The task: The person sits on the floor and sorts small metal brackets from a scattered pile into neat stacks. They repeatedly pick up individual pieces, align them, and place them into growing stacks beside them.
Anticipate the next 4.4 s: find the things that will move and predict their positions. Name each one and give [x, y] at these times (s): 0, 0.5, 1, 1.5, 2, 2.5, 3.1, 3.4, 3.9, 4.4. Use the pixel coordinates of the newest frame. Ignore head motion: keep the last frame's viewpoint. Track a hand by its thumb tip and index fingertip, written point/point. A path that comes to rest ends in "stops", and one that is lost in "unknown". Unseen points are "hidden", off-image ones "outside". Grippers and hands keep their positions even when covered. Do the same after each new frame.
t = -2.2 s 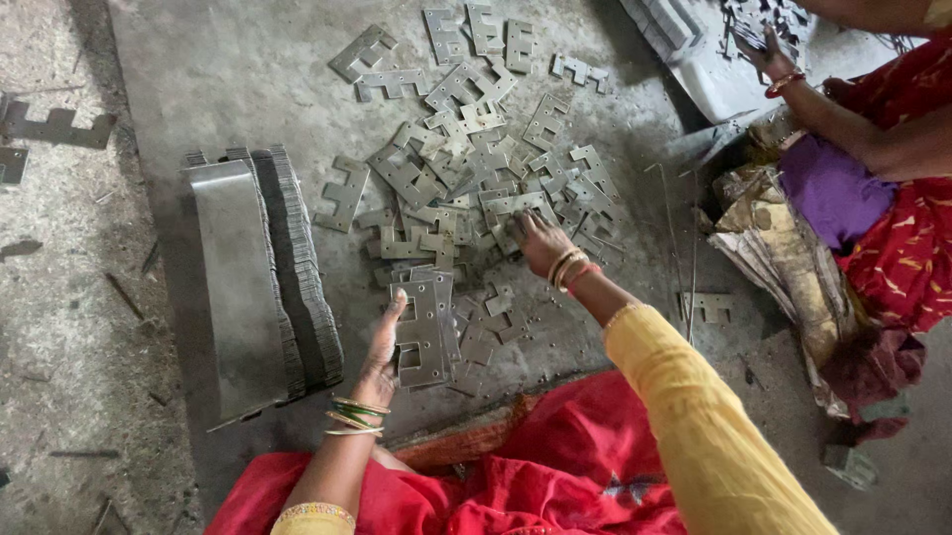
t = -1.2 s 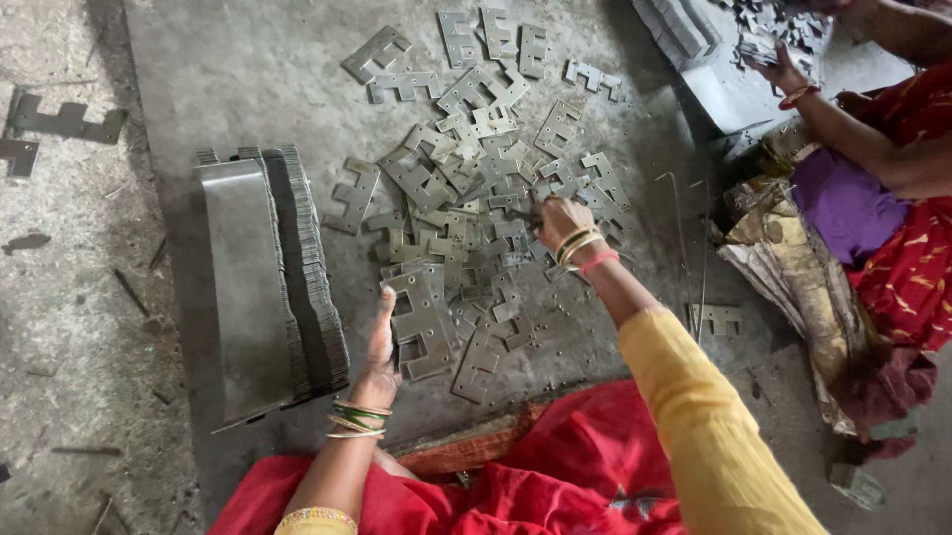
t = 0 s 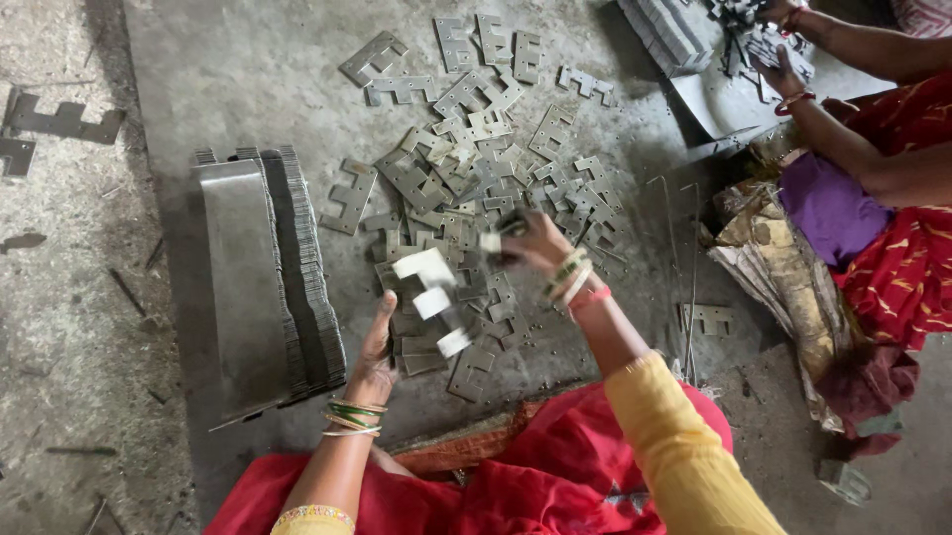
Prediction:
stack of E-shaped metal plates: [421, 315] [409, 317] [408, 323] [404, 319] [401, 313] [424, 302] [410, 303] [404, 291] [296, 293] [251, 310]
left hand: [388, 301]/[414, 292] [372, 305]/[402, 303] [369, 300]/[402, 300] [364, 290]/[401, 291] [352, 294]/[408, 286] [386, 284]/[416, 280] [370, 290]/[403, 282] [381, 286]/[397, 274] [299, 319]/[283, 274] [183, 299]/[181, 283]
right hand: [493, 239]/[496, 229] [510, 222]/[528, 198] [568, 230]/[598, 233] [545, 278]/[553, 255] [543, 286]/[562, 269] [497, 252]/[491, 237] [503, 256]/[509, 236] [440, 282]/[428, 256] [295, 323]/[320, 226] [296, 320]/[284, 254]

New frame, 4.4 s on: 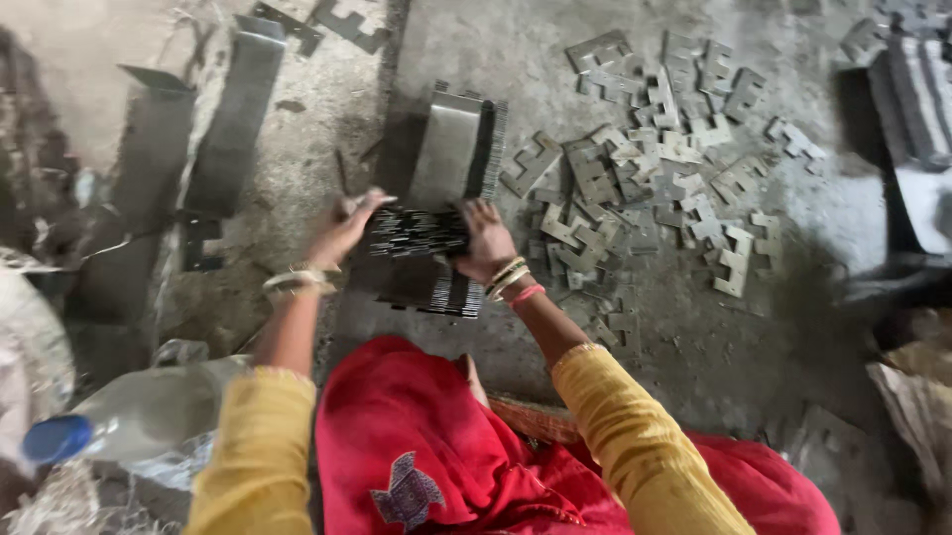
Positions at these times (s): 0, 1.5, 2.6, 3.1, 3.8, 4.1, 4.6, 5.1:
stack of E-shaped metal plates: [418, 232] [440, 219] [455, 108] stops
E-shaped metal plate: [530, 163] [530, 163] [543, 137] [561, 155] hidden hidden hidden hidden
left hand: [393, 198]/[386, 188] [428, 313]/[446, 301] [545, 167]/[537, 140] [544, 151]/[541, 144] [536, 249]/[522, 212] [542, 262]/[520, 227] [539, 235]/[512, 218] [529, 245]/[509, 220]
right hand: [447, 255]/[463, 197] [438, 251]/[446, 188] [590, 175]/[607, 137] [607, 235]/[626, 208] [660, 228]/[661, 218] [650, 249]/[647, 237] [612, 238]/[644, 210] [613, 238]/[626, 223]

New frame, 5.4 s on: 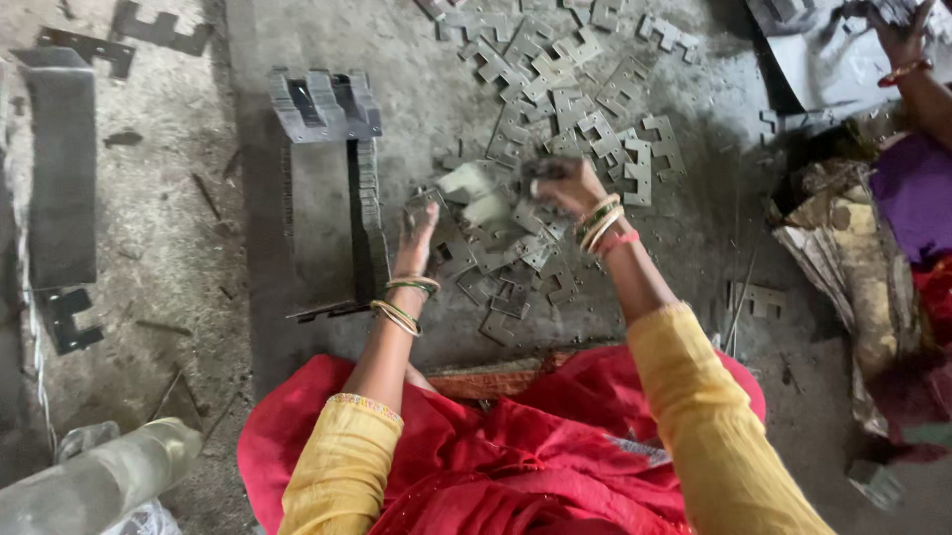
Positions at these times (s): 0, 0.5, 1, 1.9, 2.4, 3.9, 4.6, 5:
stack of E-shaped metal plates: [443, 235] [442, 241] [438, 240] [433, 246] [428, 242] [451, 249] [450, 252] [458, 257]
left hand: [430, 214]/[420, 204] [428, 212]/[429, 215] [399, 210]/[431, 212] [396, 216]/[428, 214] [412, 231]/[433, 223] [429, 233]/[455, 228] [435, 230]/[459, 240] [425, 228]/[448, 231]
right hand: [539, 185]/[537, 169] [542, 170]/[552, 176] [550, 200]/[528, 184] [495, 230]/[494, 193] [499, 221]/[503, 195] [574, 210]/[564, 186] [553, 228]/[561, 214] [518, 254]/[525, 225]

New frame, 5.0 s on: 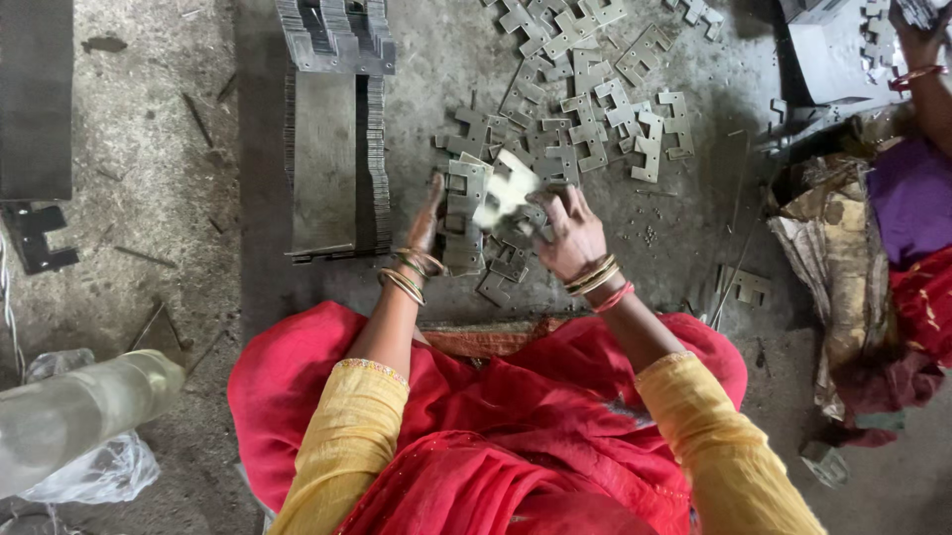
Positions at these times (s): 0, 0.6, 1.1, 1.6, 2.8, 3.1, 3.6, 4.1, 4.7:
stack of E-shaped metal plates: [463, 217] [449, 201] [446, 208] [455, 207] [443, 208] [446, 210] [447, 216] stops
left hand: [433, 182]/[454, 188] [437, 180]/[461, 185] [433, 179]/[460, 188] [439, 185]/[455, 185] [429, 185]/[437, 182] [436, 185]/[444, 177] [412, 178]/[426, 175] [426, 186]/[438, 185] [413, 173]/[428, 172]
right hand: [530, 222]/[543, 192] [544, 210]/[572, 197] [545, 238]/[588, 217] [536, 190]/[534, 159] [541, 191]/[552, 177] [555, 178]/[568, 166] [535, 195]/[554, 178] [502, 185]/[500, 156] [520, 182]/[509, 165]

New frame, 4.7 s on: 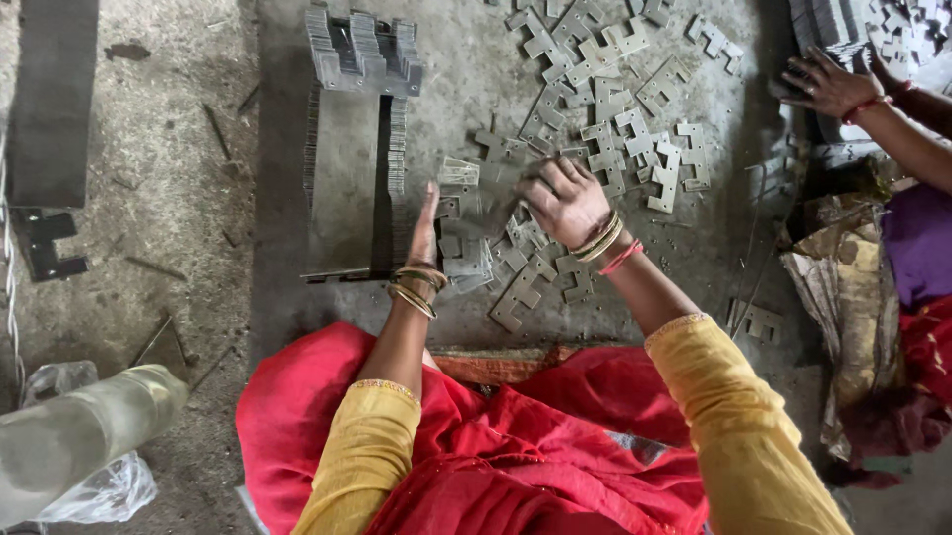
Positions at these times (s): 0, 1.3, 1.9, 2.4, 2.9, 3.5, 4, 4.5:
stack of E-shaped metal plates: [461, 235] [443, 205] [453, 215] [441, 209] [439, 210] [451, 142] [420, 100] [378, 102]
left hand: [427, 190]/[439, 189] [423, 187]/[442, 184] [428, 192]/[436, 180] [412, 183]/[442, 182] [420, 189]/[427, 183] [454, 178]/[441, 130] [380, 132]/[407, 58] [366, 142]/[277, 18]
right hand: [535, 203]/[525, 187] [487, 163]/[512, 146] [507, 173]/[547, 153] [488, 176]/[514, 163] [499, 186]/[507, 173] [472, 175]/[502, 100] [422, 137]/[460, 92] [390, 145]/[449, 71]

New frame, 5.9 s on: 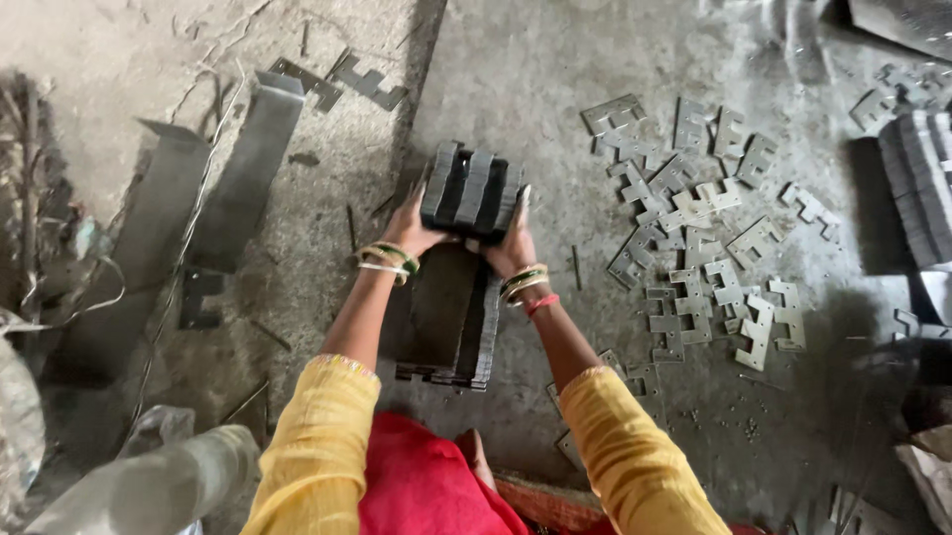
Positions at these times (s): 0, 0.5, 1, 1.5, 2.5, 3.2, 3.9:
thin hooked metal rods: hidden hidden hidden [936, 387] [846, 249] [843, 261] [752, 282]
left hand: [452, 235]/[425, 160] [456, 244]/[404, 202] [595, 329]/[554, 267] [607, 410]/[612, 370] [612, 390]/[606, 349] stops
right hand: [487, 215]/[493, 189] [502, 266]/[546, 219] [839, 486]/[871, 489] [892, 465]/[903, 466] [822, 286]/[830, 281] [812, 336]/[837, 323] [757, 377]/[771, 352]

